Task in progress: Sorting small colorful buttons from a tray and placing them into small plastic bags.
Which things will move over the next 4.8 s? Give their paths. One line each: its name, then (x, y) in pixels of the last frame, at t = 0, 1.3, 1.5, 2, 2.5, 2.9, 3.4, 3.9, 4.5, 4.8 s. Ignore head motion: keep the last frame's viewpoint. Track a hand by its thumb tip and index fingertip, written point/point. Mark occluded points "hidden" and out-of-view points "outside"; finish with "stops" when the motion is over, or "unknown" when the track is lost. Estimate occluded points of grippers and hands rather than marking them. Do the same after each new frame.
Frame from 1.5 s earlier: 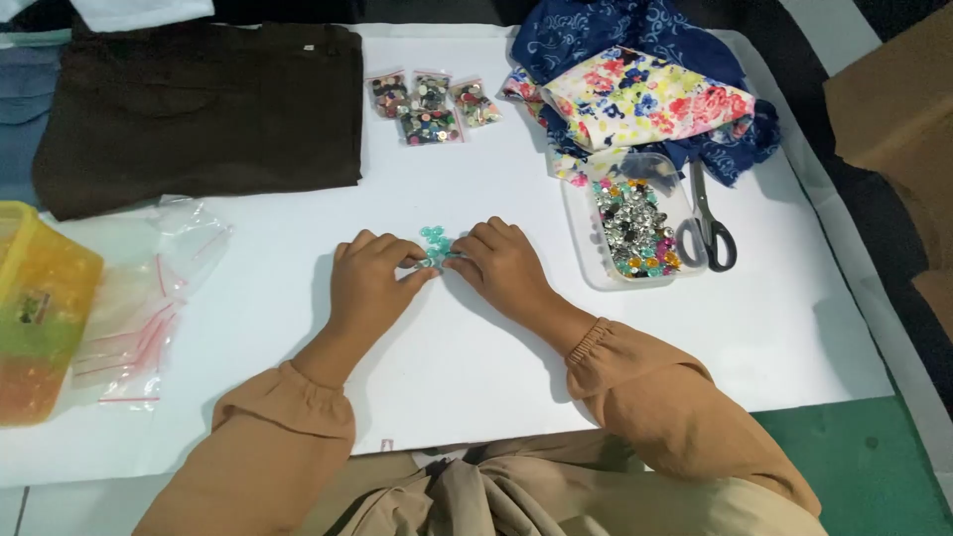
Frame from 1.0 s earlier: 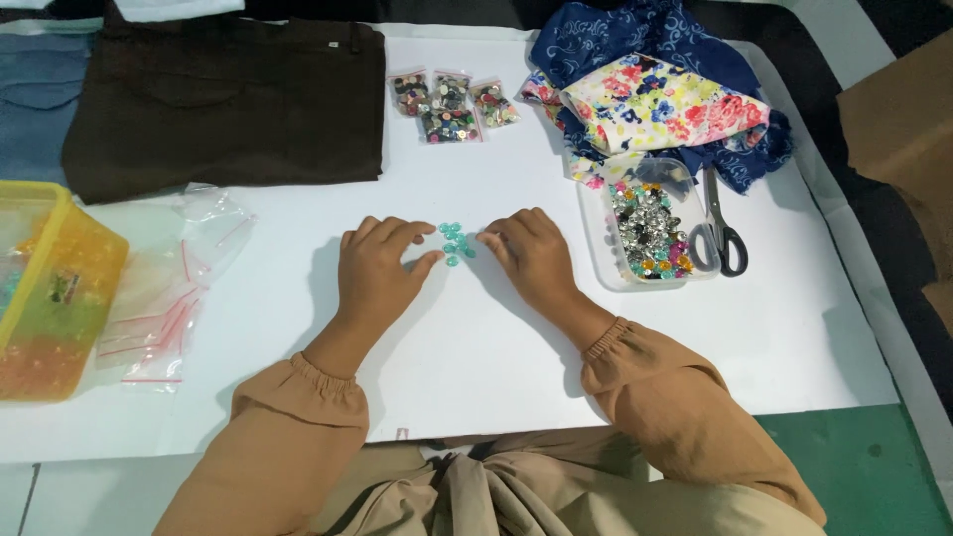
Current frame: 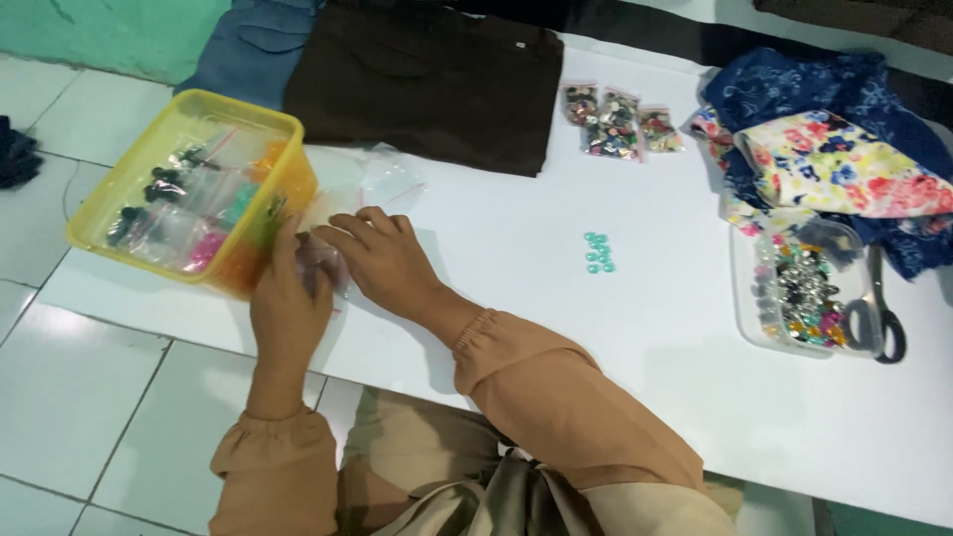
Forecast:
small clear zip bag: (319, 265) (540, 175) (550, 199) (553, 209) (547, 212) stops
pair of teal buttons: (596, 237) (596, 237) (596, 237) (596, 237) (596, 237) (595, 237) (597, 217) (574, 202) hidden hidden
left hand: (321, 274)/(293, 216) (528, 180)/(525, 180) (534, 199)/(541, 206) (572, 239)/(570, 182) (569, 223)/(559, 180) (570, 229)/(564, 184) (570, 230)/(564, 183) stops
right hand: (346, 250)/(322, 231) (557, 174)/(556, 163) (562, 195)/(563, 187) (569, 215)/(557, 204) (614, 231)/(593, 223) (609, 238)/(587, 223) (604, 224)/(589, 209) (571, 208)/(564, 180) (611, 249)/(601, 245) (613, 245)/(600, 243)

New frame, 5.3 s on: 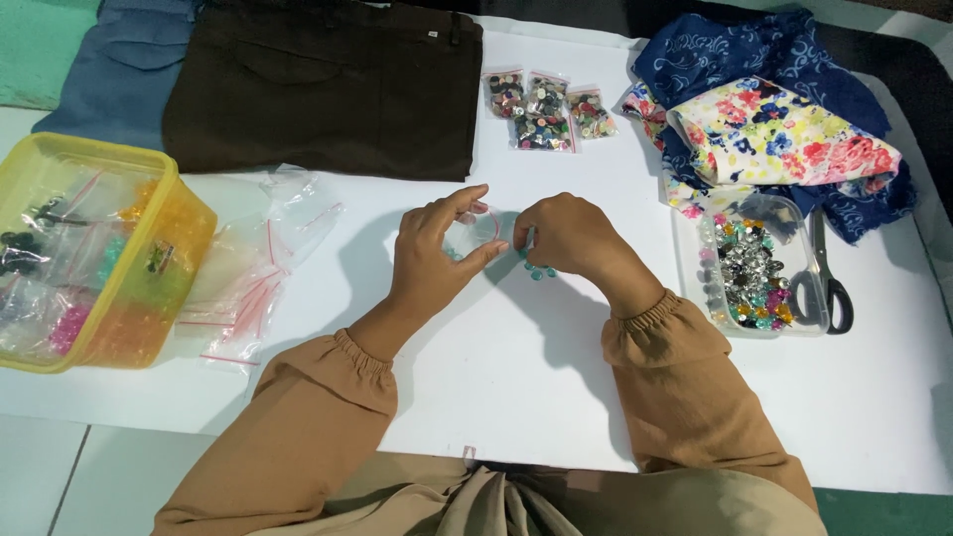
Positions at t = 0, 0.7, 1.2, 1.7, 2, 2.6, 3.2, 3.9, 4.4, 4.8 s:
pair of teal buttons: (529, 246) (533, 216) (492, 209) hidden hidden hidden hidden hidden hidden hidden
pair of teal buttons: (535, 265) (535, 265) (535, 265) (535, 265) (535, 265) (530, 262) (508, 213) hidden hidden hidden
right hand: (541, 253)/(526, 247) (543, 231)/(526, 225) (503, 212)/(488, 199) (543, 239)/(539, 238) (548, 262)/(542, 260) (548, 267)/(528, 263) (515, 223)/(503, 202) (559, 278)/(547, 266) (554, 279)/(534, 271) (547, 272)/(527, 264)

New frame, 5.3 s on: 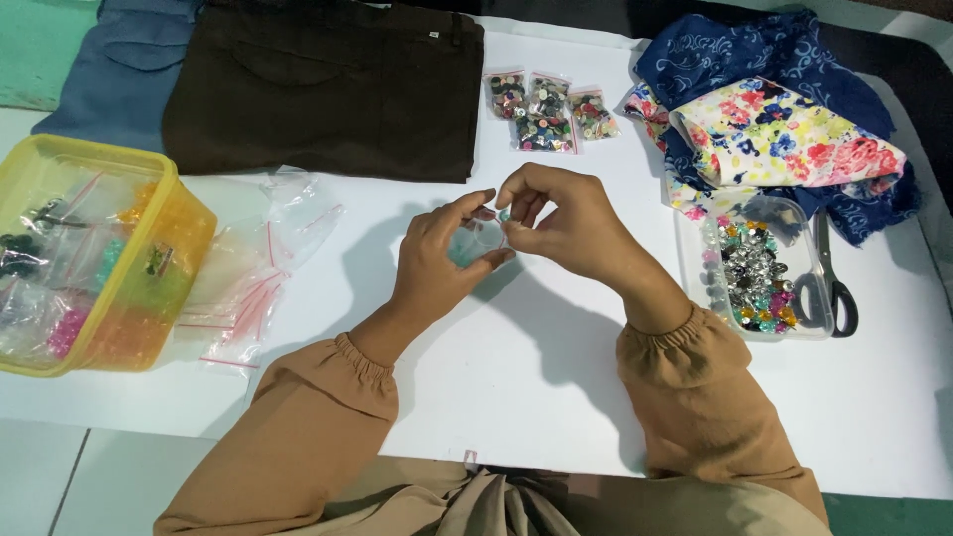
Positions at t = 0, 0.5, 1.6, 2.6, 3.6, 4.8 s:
small clear zip bag: (476, 238) (465, 234) (393, 271) (45, 281) (48, 282) hidden
left hand: (511, 254)/(487, 199) (500, 247)/(471, 181) (404, 242)/(402, 239) (30, 286)/outside (389, 263)/(392, 237) (745, 273)/(750, 273)
right hand: (508, 229)/(500, 205) (487, 226)/(493, 212) (420, 272)/(420, 264) (101, 261)/(100, 259) (477, 249)/(465, 237) (778, 284)/(772, 268)

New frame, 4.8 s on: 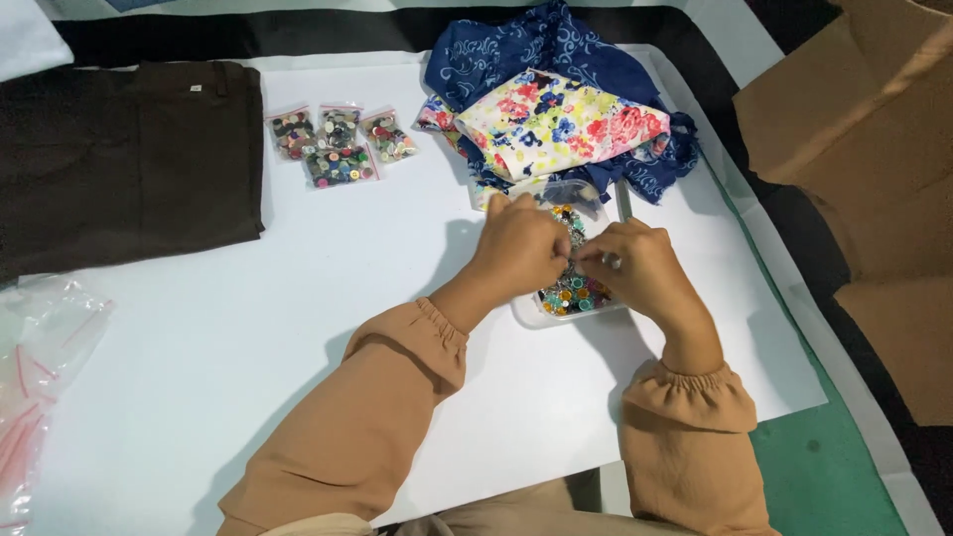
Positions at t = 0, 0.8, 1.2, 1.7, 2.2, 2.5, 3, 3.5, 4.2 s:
left hand: (560, 262)/(563, 261) (540, 267)/(553, 270) (530, 271)/(536, 276) (536, 272)/(547, 274) (531, 269)/(542, 268) (530, 266)/(537, 270) (493, 250)/(498, 239) (339, 284)/(340, 274) (357, 276)/(358, 259)
right hand: (584, 268)/(576, 254) (579, 282)/(573, 269) (578, 278)/(571, 264) (579, 276)/(570, 261) (576, 274)/(570, 259) (578, 275)/(570, 258) (572, 233)/(564, 220) (381, 277)/(374, 267) (433, 242)/(418, 221)

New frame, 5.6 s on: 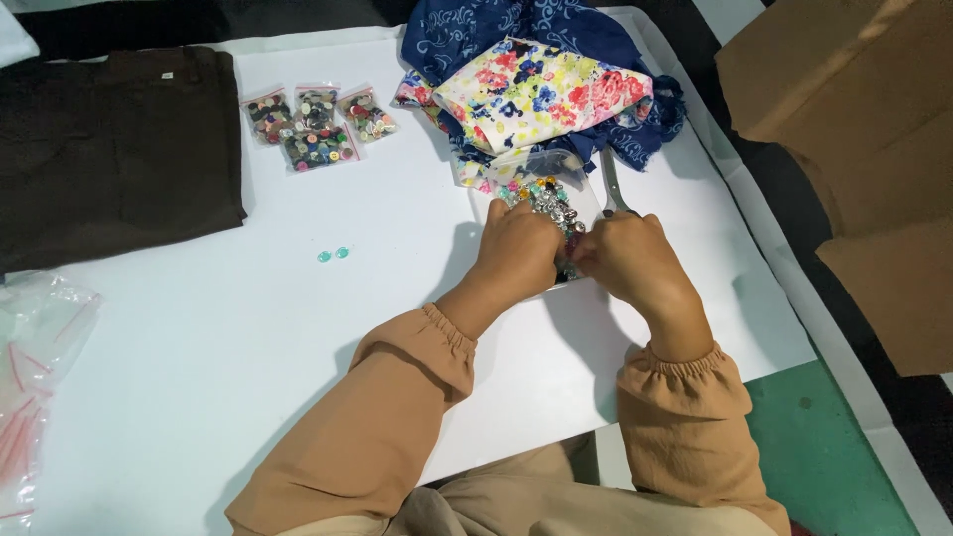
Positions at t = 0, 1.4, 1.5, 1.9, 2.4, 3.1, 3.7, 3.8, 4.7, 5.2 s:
left hand: (539, 257)/(551, 268) (348, 277)/(341, 268) (333, 284)/(328, 274) (325, 278)/(321, 270) (399, 270)/(405, 257) (509, 183)/(519, 182) (509, 185)/(514, 186) (510, 184)/(514, 185) (506, 189)/(516, 188) (510, 186)/(519, 179)
right hand: (584, 267)/(577, 260) (420, 237)/(408, 219) (390, 251)/(382, 230) (358, 275)/(348, 266) (537, 161)/(528, 153) (569, 182)/(558, 181) (575, 192)/(569, 188) (576, 193)/(570, 188) (572, 195)/(570, 191) (566, 194)/(569, 192)

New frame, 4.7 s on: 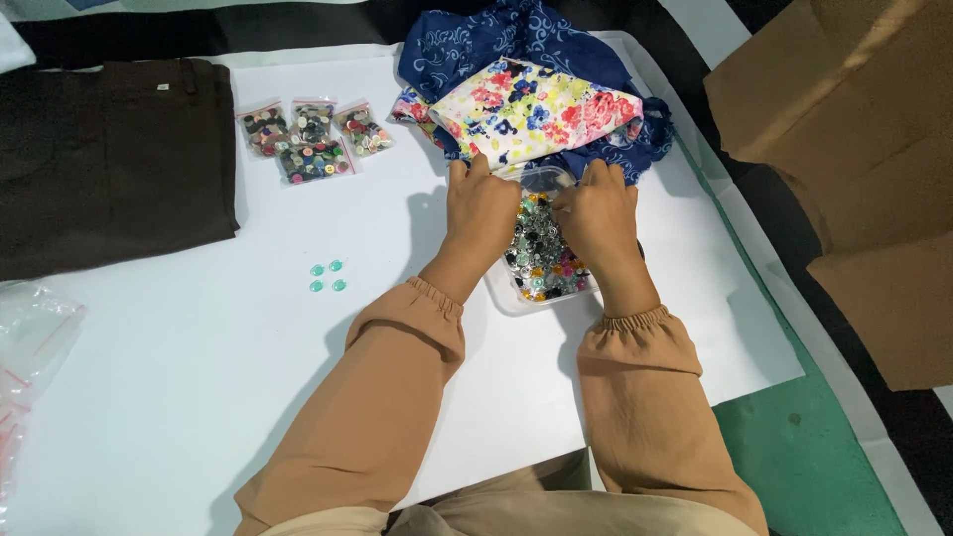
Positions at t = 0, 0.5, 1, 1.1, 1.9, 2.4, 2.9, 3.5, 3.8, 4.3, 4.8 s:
teal button: hidden hidden hidden hidden (505, 223) (302, 293) (315, 293) stops
teal button: hidden hidden hidden hidden (550, 211) (371, 294) (341, 286) stops
left hand: (497, 208)/(507, 207) (501, 206)/(510, 199) (516, 209)/(526, 200) (519, 211)/(528, 200) (503, 230)/(511, 210) (304, 298)/(303, 277) (308, 290)/(309, 268) (441, 259)/(449, 243) (521, 223)/(527, 218) stops
right hand: (562, 216)/(560, 211) (556, 214)/(560, 212) (566, 221)/(564, 220) (565, 222)/(565, 224) (543, 212)/(551, 207) (371, 295)/(370, 287) (351, 284)/(346, 276) (564, 190)/(558, 185) (542, 205)/(536, 196) (548, 205)/(538, 201) (550, 211)/(543, 202)

